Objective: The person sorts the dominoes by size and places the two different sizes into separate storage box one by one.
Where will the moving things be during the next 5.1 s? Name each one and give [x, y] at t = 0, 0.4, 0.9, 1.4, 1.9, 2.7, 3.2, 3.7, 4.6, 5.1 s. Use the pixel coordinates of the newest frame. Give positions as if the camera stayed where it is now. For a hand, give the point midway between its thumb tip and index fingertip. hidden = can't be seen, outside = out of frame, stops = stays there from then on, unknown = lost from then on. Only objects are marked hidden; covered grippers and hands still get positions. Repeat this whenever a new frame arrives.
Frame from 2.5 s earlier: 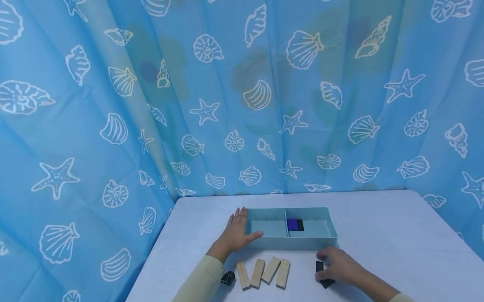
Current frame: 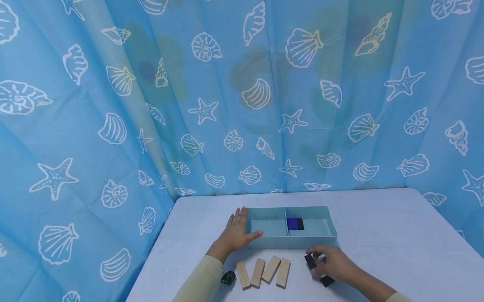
small black domino: [311, 262] [309, 259] [311, 252] [312, 247] [310, 236] [310, 219] [306, 215] [306, 216] [306, 221] [306, 222]
right hand: [309, 259] [309, 256] [311, 250] [312, 245] [310, 233] [309, 217] [306, 214] [306, 215] [308, 224] [308, 223]

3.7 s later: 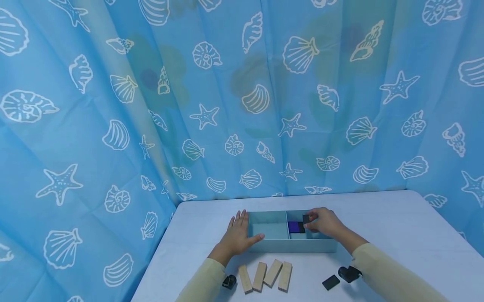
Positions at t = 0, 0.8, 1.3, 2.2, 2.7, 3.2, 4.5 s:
right hand: [307, 217] [309, 226] [309, 226] [309, 225] [308, 221] [308, 222] [325, 234]

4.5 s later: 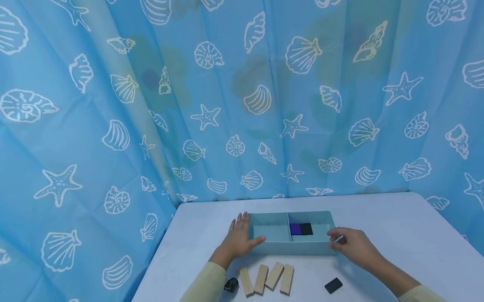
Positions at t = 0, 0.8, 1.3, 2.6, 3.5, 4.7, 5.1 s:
small black domino: [334, 285] [334, 285] [334, 285] [333, 288] [334, 288] [330, 279] [331, 275]
right hand: [328, 237] [330, 259] [332, 270] [331, 283] [329, 282] [327, 271] [329, 269]

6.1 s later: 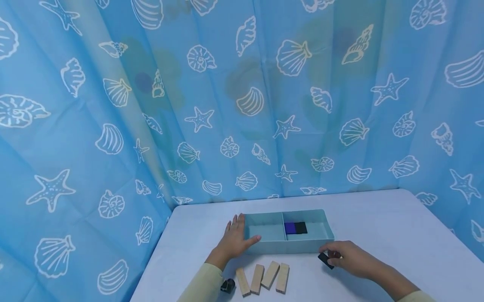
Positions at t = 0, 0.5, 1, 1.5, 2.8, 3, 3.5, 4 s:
small black domino: [326, 260] [326, 252] [320, 242] [321, 231] [312, 218] [310, 220] [307, 223] [307, 224]
right hand: [323, 253] [322, 246] [319, 236] [319, 225] [312, 213] [311, 215] stops

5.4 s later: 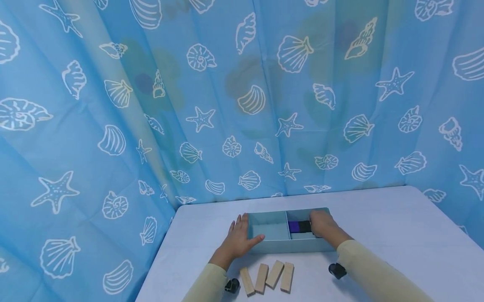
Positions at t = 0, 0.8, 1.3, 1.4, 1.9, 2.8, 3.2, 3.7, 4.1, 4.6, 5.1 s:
large plain wooden domino: [247, 281] [247, 281] [247, 281] [247, 281] [247, 281] [247, 281] [247, 281] [247, 281] [247, 281] [247, 278] [246, 261]
right hand: [314, 221] [314, 221] [315, 221] [315, 221] [317, 211] [319, 211] [315, 212] [314, 214] unknown

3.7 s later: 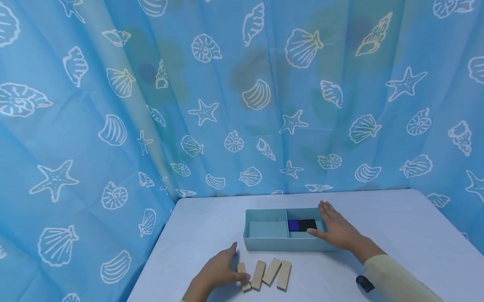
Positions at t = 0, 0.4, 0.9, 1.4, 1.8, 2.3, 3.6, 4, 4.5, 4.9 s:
large plain wooden domino: [244, 276] [244, 276] [244, 275] [244, 258] [240, 252] [240, 247] [250, 218] [257, 213] [263, 213] [267, 215]
left hand: [247, 255] [248, 262] [251, 268] [250, 250] [247, 246] [246, 241] [255, 212] [261, 208] [269, 209] [273, 212]

